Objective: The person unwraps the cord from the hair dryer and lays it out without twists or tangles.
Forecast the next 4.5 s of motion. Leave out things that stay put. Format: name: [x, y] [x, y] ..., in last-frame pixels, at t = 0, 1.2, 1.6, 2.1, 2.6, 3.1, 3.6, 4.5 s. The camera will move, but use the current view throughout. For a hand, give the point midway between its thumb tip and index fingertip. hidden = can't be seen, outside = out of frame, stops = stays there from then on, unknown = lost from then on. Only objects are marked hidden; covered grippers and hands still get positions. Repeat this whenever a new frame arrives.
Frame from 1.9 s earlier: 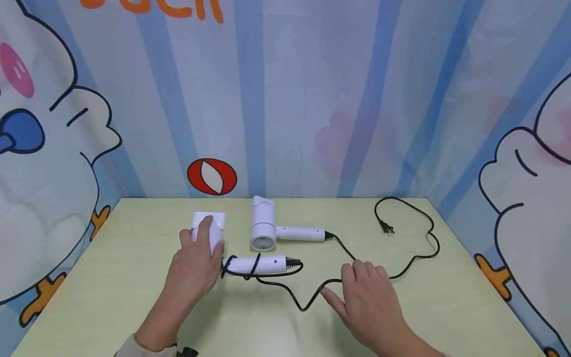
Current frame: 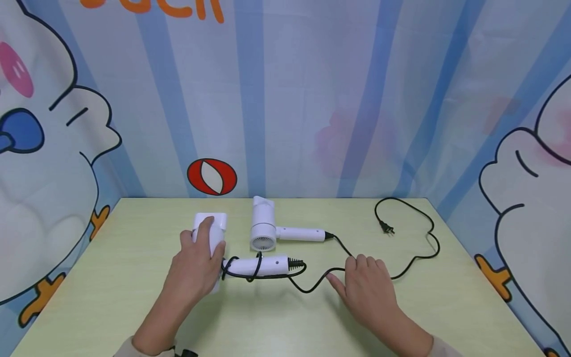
white hair dryer: [224, 265] [223, 268] [223, 269] [226, 271] [226, 274] [225, 276] stops
black power cord with plug: [312, 290] [318, 275] [320, 267] [321, 261] [324, 260] [325, 259] [328, 254] [331, 251]
left hand: [222, 227] [222, 229] [223, 231] [225, 231] [225, 234] [225, 235] stops
right hand: [337, 271] [341, 257] [341, 250] [342, 241] [343, 237] [341, 234] [343, 229] [346, 225]

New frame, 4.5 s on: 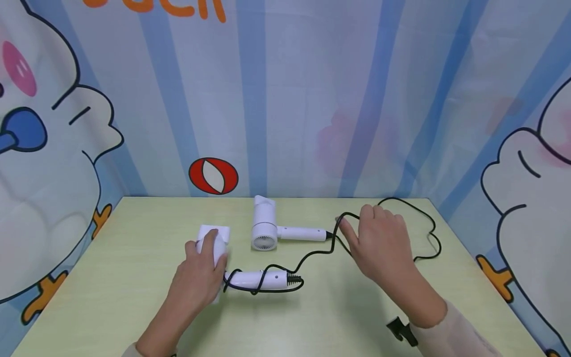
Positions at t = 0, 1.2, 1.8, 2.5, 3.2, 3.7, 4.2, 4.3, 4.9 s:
white hair dryer: [225, 278] [218, 269] [214, 264] [213, 262] [215, 263] [217, 265] [218, 267] stops
black power cord with plug: [332, 251] [325, 298] [316, 313] [312, 314] [312, 309] [315, 301] [318, 291] [318, 289] [319, 279]
left hand: [225, 238] [215, 234] [211, 229] [210, 226] [212, 227] [214, 229] [215, 229] stops
right hand: [347, 225] [343, 259] [334, 272] [331, 276] [333, 274] [337, 267] [339, 257] [340, 256] [341, 247]

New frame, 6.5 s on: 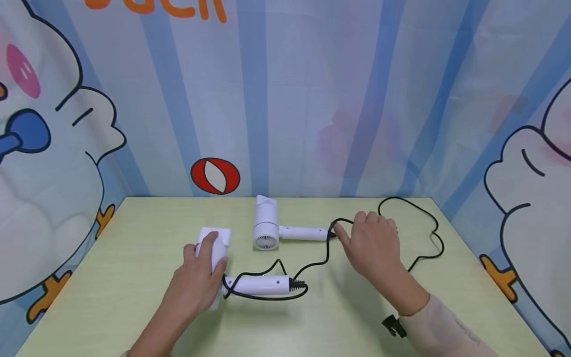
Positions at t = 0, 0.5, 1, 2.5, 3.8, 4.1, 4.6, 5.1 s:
white hair dryer: [224, 283] [224, 285] [222, 286] [213, 269] [202, 271] stops
black power cord with plug: [326, 261] [327, 255] [328, 254] [314, 315] [314, 312] [318, 297] [319, 286] [317, 276]
left hand: [226, 241] [226, 244] [224, 245] [213, 234] [201, 234] stops
right hand: [344, 229] [346, 222] [346, 219] [342, 271] [400, 312] [417, 314] [433, 306] [409, 292]

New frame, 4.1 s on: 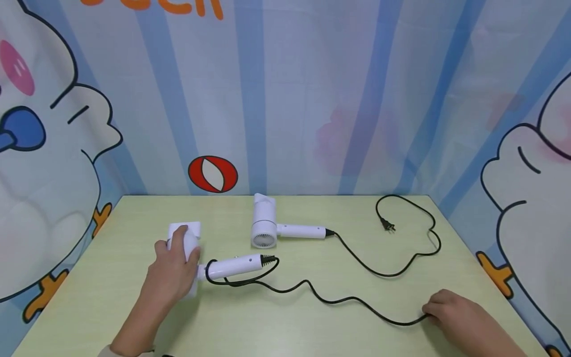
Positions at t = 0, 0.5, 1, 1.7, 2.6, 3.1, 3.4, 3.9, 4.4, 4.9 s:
black power cord with plug: [316, 295] [317, 284] [315, 273] [310, 281] [310, 281] [309, 285] [311, 283] [311, 275] [311, 279] [316, 269]
right hand: [415, 311] [430, 303] [406, 289] [307, 268] [306, 264] [319, 271] [320, 270] [321, 263] [319, 264] [329, 255]

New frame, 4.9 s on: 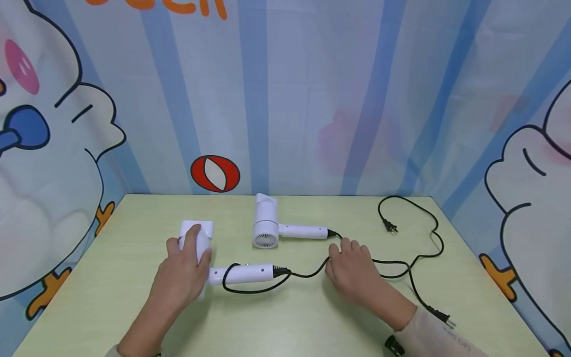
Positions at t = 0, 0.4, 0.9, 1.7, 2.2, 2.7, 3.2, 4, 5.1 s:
white hair dryer: [211, 274] [212, 276] [215, 282] [216, 284] [215, 282] [212, 279] [209, 275] [203, 269] [190, 261]
black power cord with plug: [319, 270] [321, 254] [321, 245] [322, 239] [324, 244] [327, 259] [323, 285] [319, 318] [309, 337]
left hand: [210, 234] [212, 236] [215, 240] [217, 243] [216, 241] [214, 239] [211, 236] [204, 234] [194, 227]
right hand: [331, 256] [334, 242] [336, 232] [341, 222] [344, 226] [345, 239] [342, 257] [338, 286] [329, 303]

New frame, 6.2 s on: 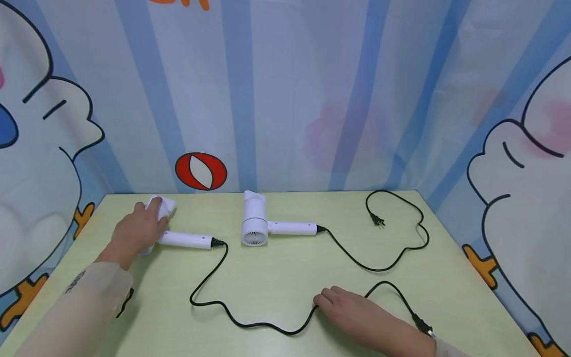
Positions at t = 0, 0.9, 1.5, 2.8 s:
black power cord with plug: [293, 332] [292, 330] [303, 337] [331, 322]
right hand: [320, 297] [400, 303] [417, 302] [433, 283]

